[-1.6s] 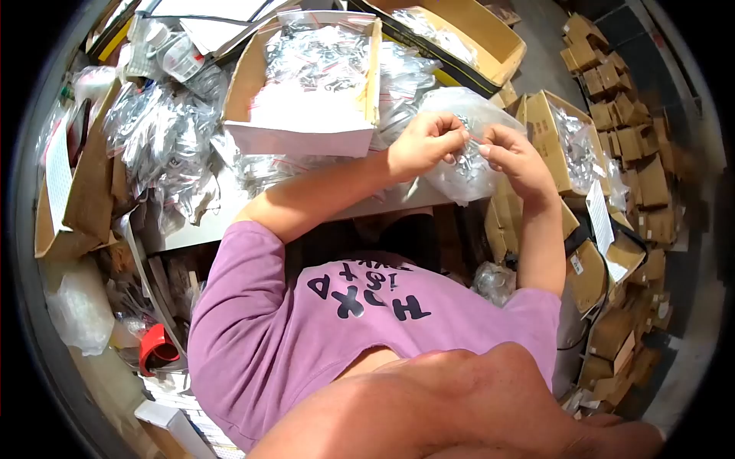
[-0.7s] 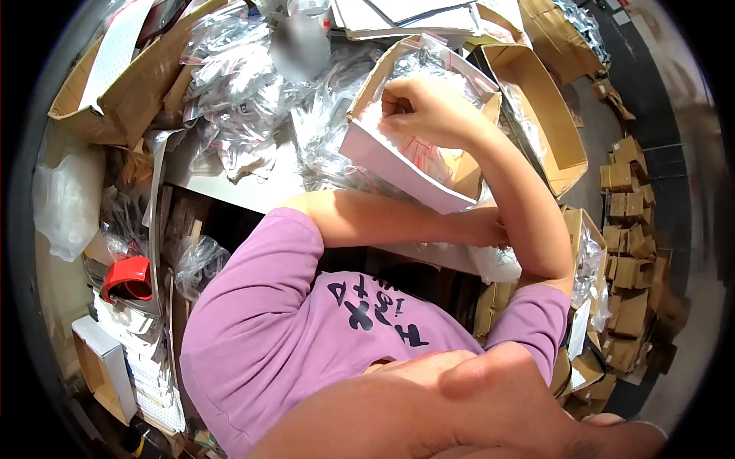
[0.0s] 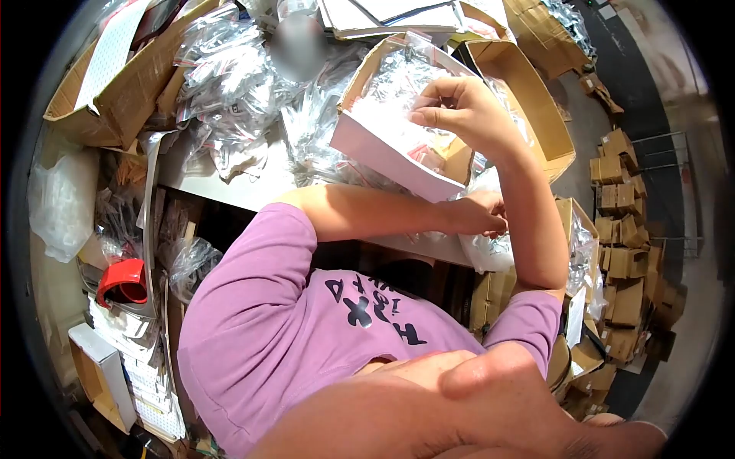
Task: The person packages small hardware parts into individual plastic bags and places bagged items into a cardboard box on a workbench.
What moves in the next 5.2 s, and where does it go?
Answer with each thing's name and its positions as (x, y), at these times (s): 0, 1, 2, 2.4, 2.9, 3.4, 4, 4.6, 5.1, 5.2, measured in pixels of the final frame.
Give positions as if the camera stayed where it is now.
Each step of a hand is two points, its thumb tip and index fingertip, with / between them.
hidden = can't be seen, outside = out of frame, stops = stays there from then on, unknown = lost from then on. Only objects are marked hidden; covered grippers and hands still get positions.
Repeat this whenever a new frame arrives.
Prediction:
small clear zip bag: (413, 115) (511, 216) (504, 224) (499, 226) (497, 228) (499, 229) (507, 234) (506, 228) stops
left hand: (508, 231)/(506, 231) (512, 212)/(515, 209) (507, 234)/(504, 230) (502, 240)/(496, 232) (501, 243)/(500, 228) (503, 244)/(503, 228) (516, 227)/(514, 231) (515, 218)/(512, 227) (516, 218)/(513, 222) (515, 218)/(513, 221)
right hand: (414, 120)/(419, 115) (510, 225)/(515, 217) (518, 225)/(518, 216) (526, 233)/(524, 222) (514, 233)/(513, 224) (512, 237)/(513, 227) (498, 236)/(499, 229) (496, 236)/(498, 223) (505, 233)/(508, 221) (499, 233)/(502, 222)

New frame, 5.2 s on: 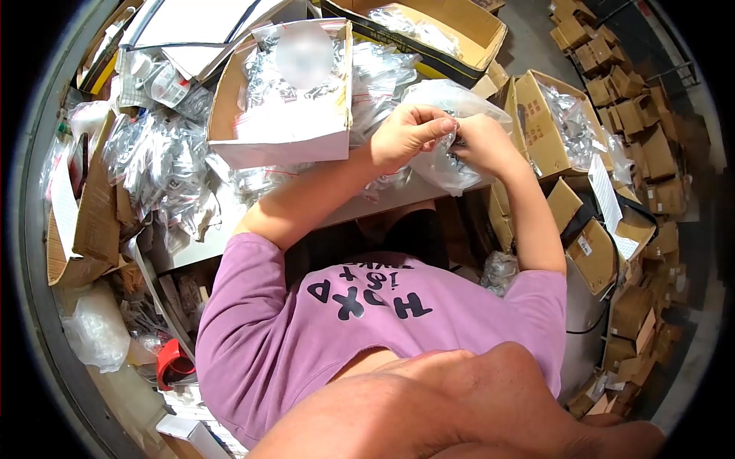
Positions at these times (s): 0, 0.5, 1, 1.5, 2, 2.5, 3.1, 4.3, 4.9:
small clear zip bag: (448, 135) (450, 133) (449, 134) (454, 137) (464, 124) (267, 76) hidden hidden hidden
small clear zip bag: hidden hidden hidden hidden hidden hidden (290, 73) (444, 125) (440, 133)
left hand: (448, 122)/(454, 126) (457, 142)/(457, 135) (455, 142)/(453, 140) (452, 132)/(450, 128) (443, 122)/(442, 122) (449, 148)/(453, 137) (453, 142)/(453, 122) (442, 128)/(453, 114) (454, 138)/(448, 139)
right hand: (456, 146)/(452, 133) (473, 128)/(473, 116) (460, 144)/(455, 132) (461, 137)/(467, 129) (469, 116)/(471, 111) (276, 74)/(273, 66) (294, 63)/(298, 59) (463, 148)/(468, 137) (459, 143)/(464, 142)

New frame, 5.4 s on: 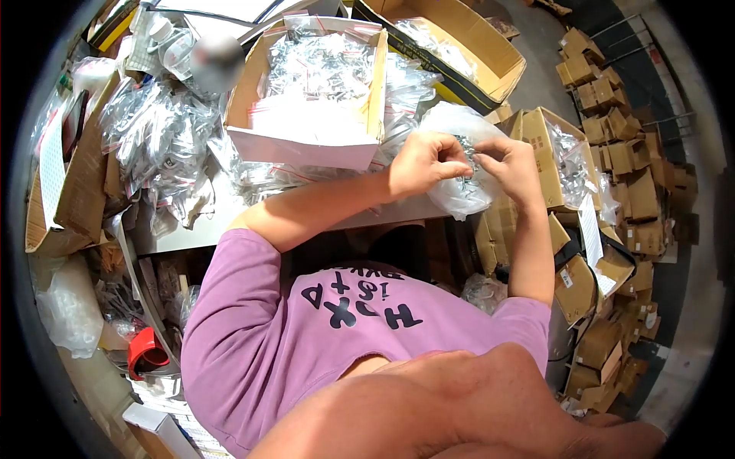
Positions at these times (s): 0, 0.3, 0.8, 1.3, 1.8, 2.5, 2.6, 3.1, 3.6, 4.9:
small clear zip bag: (458, 161) (458, 162) (459, 167) (458, 170) (457, 166) (447, 158) (448, 159) (460, 162) (472, 161) (458, 95)
left hand: (464, 170)/(460, 166) (467, 171)/(457, 169) (474, 188)/(455, 168) (470, 190)/(459, 172) (473, 183)/(459, 174) (436, 103)/(463, 155) (437, 103)/(466, 154) (461, 133)/(481, 152) (467, 158)/(475, 151) (462, 151)/(462, 151)
right hand: (479, 158)/(477, 147) (489, 158)/(487, 150) (479, 160)/(475, 149) (468, 167)/(464, 158) (472, 162)/(468, 148) (487, 152)/(483, 142) (481, 150)/(478, 144) (475, 157)/(477, 154) (487, 151)/(490, 152) (461, 91)/(468, 96)

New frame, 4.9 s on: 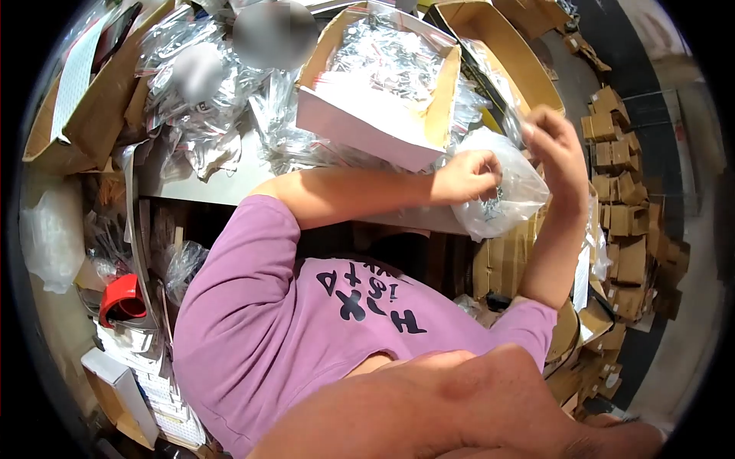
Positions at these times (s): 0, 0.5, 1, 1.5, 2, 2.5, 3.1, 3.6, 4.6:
small clear zip bag: (519, 131) (404, 98) hidden hidden hidden hidden hidden hidden hidden
small clear zip bag: hidden hidden hidden (406, 83) (509, 190) (502, 191) (499, 189) (497, 185) (487, 186)
left hand: (499, 180)/(498, 179) (498, 188)/(498, 182) (497, 189)/(494, 189) (501, 191)/(499, 188) (506, 190)/(510, 183) (501, 187)/(507, 186) (503, 183)/(499, 180) (501, 193)/(495, 190) (494, 206)/(495, 194)
right hand: (524, 128)/(527, 135) (406, 112)/(398, 97) (430, 92)/(433, 85) (419, 92)/(411, 74) (507, 197)/(517, 187) (503, 196)/(511, 185) (488, 199)/(488, 189) (507, 189)/(506, 179) (506, 189)/(502, 179)

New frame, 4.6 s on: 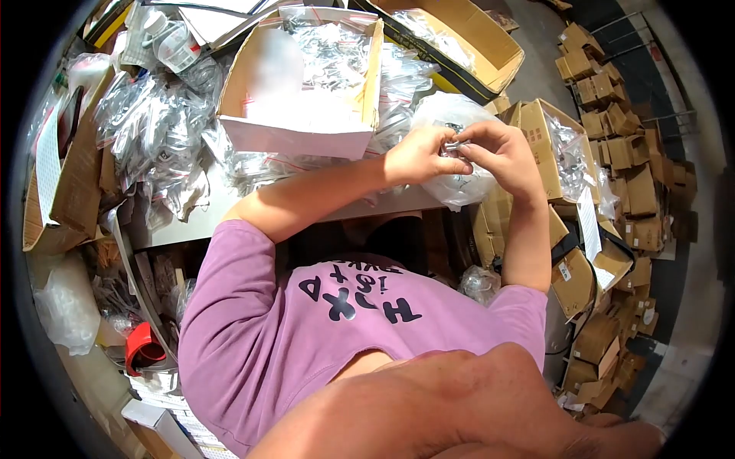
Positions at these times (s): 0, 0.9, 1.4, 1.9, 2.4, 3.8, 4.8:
small clear zip bag: (450, 150) (481, 132) (477, 135) (467, 139) (458, 144) (475, 122) hidden
left hand: (463, 170)/(462, 156) (497, 109)/(490, 129) (467, 78)/(482, 120) (461, 140)/(477, 123) (468, 99)/(486, 124) (474, 121)/(474, 128) (487, 139)/(493, 127)
right hand: (466, 148)/(459, 139) (502, 140)/(497, 130) (498, 155)/(497, 141) (510, 156)/(511, 140) (504, 140)/(503, 130) (495, 128)/(503, 133) (270, 85)/(271, 82)

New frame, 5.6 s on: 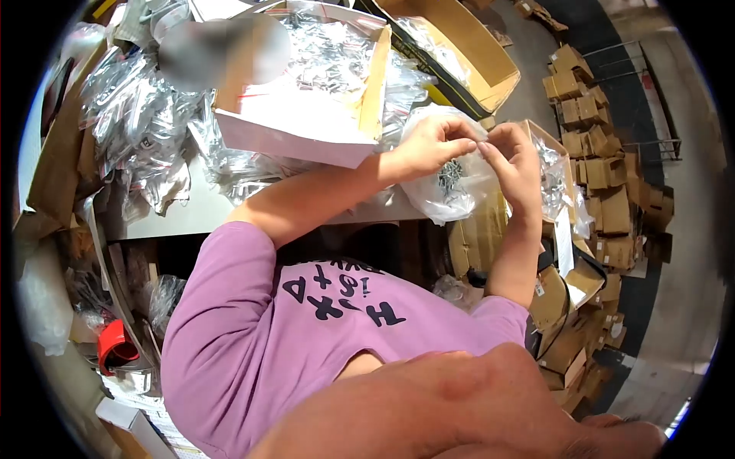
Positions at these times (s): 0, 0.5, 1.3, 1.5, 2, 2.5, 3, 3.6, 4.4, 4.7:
small clear zip bag: (478, 146) (470, 153) (474, 153) (471, 160) (461, 163) (463, 162) (454, 157) (449, 156) stops
left hand: (476, 147)/(480, 142) (473, 145)/(467, 147) (483, 157)/(474, 155) (478, 172)/(466, 164) (468, 186)/(459, 165) (477, 185)/(479, 175) (467, 116)/(472, 153) (458, 102)/(471, 144) stops
right hand: (485, 143)/(487, 140) (447, 179)/(445, 167) (467, 167)/(467, 161) (488, 163)/(485, 156) (474, 167)/(470, 157) (474, 161)/(470, 142) (464, 166)/(464, 161) (449, 173)/(453, 170) (452, 170)/(454, 171) (459, 163)/(455, 159)

